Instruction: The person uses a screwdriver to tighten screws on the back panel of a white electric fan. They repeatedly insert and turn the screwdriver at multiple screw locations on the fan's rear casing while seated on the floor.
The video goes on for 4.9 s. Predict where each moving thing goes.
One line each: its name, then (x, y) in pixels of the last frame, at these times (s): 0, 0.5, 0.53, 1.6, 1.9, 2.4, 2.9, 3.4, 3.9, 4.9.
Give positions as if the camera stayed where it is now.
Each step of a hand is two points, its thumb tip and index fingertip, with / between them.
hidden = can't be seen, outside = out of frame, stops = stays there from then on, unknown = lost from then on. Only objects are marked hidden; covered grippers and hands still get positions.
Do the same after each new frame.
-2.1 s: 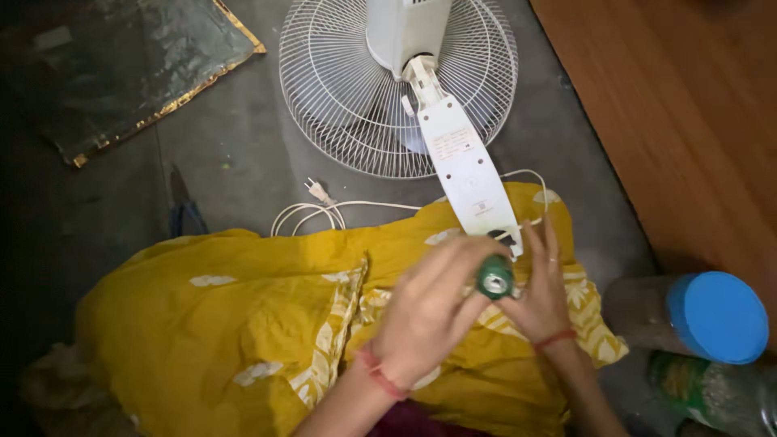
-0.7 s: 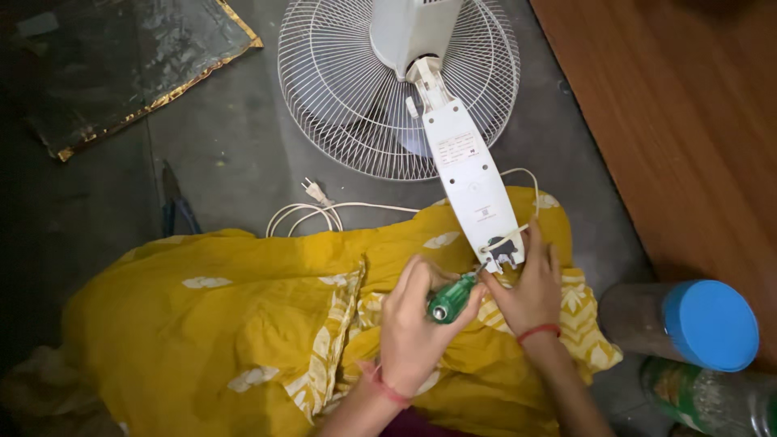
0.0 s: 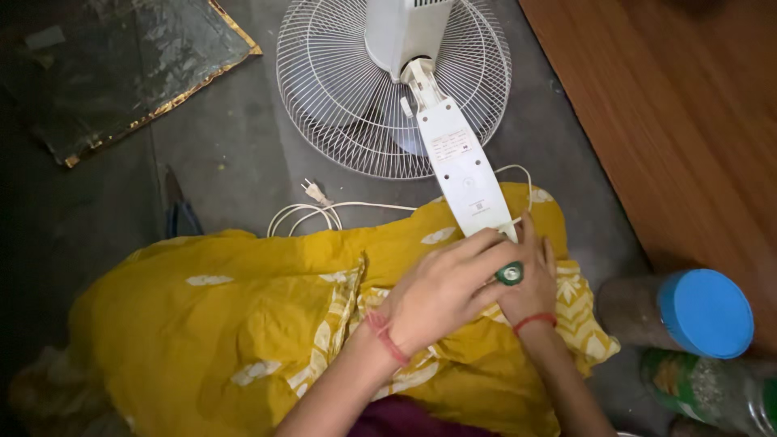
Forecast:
green-handled screwdriver: (507, 272) hidden hidden hidden hidden hidden hidden (521, 282) (512, 280) (498, 276)
left hand: (512, 287)/(521, 260) (492, 281)/(506, 252) (490, 281)/(505, 255) (486, 268)/(485, 260) (510, 274)/(486, 262) (492, 288)/(520, 248) (491, 292)/(520, 258) (508, 288)/(526, 279) (513, 290)/(516, 277) (551, 311)/(554, 274)
right hand: (487, 259)/(503, 223) (487, 254)/(520, 213) (486, 254)/(520, 213) (484, 252)/(520, 210) (493, 248)/(521, 210) (487, 251)/(521, 211) (489, 251)/(521, 211) (491, 281)/(508, 235) (492, 281)/(488, 254) (492, 281)/(474, 263)

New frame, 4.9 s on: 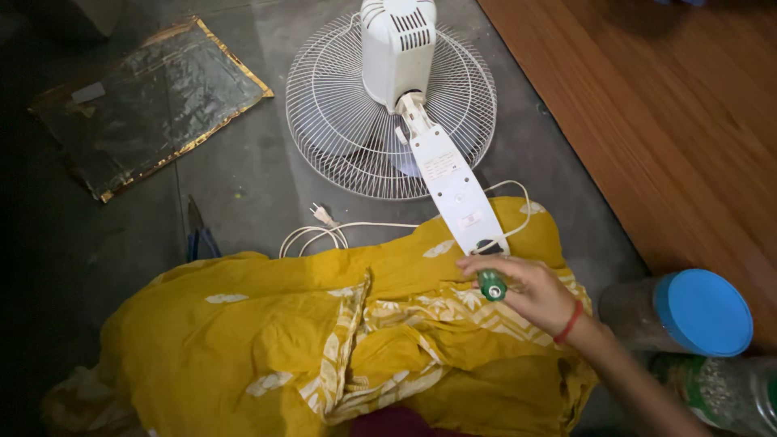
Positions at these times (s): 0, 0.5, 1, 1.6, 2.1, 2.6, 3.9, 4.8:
left hand: (530, 306)/(529, 271) (573, 326)/(561, 279) (505, 299)/(497, 281) (496, 289)/(495, 276) (492, 311)/(511, 295) (500, 305)/(512, 285) (491, 239)/(505, 273) (532, 233)/(513, 286)
right hand: (486, 288)/(468, 271) (486, 288)/(470, 270) (495, 289)/(480, 266) (499, 289)/(489, 264) (493, 297)/(485, 278) (496, 297)/(487, 272) (500, 286)/(494, 275) (513, 294)/(517, 293)

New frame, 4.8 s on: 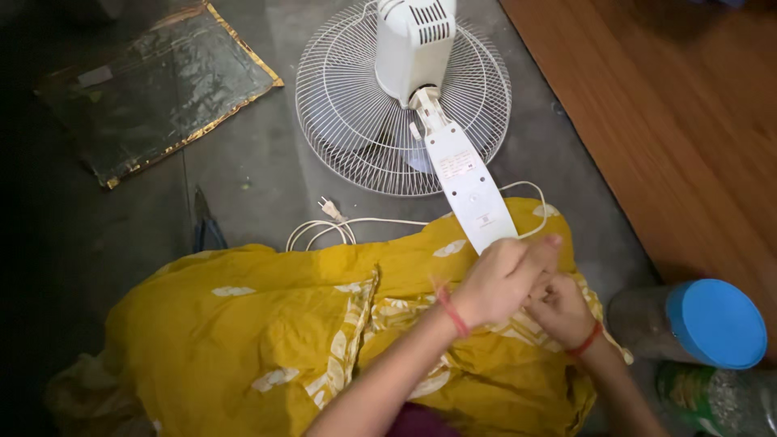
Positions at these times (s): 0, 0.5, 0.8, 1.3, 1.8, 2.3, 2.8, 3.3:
green-handled screwdriver: hidden hidden hidden hidden hidden hidden (503, 270) (260, 175)
left hand: (551, 239)/(528, 291) (533, 242)/(534, 284) (555, 254)/(554, 293) (525, 241)/(525, 284) (546, 236)/(520, 298) (559, 266)/(568, 261) (521, 288)/(510, 277) (239, 183)/(248, 184)
right hand: (524, 297)/(528, 297) (514, 286)/(518, 270) (518, 292)/(519, 287) (512, 285)/(513, 267) (518, 297)/(516, 290) (528, 279)/(533, 275) (519, 271)/(520, 227) (516, 259)/(515, 231)

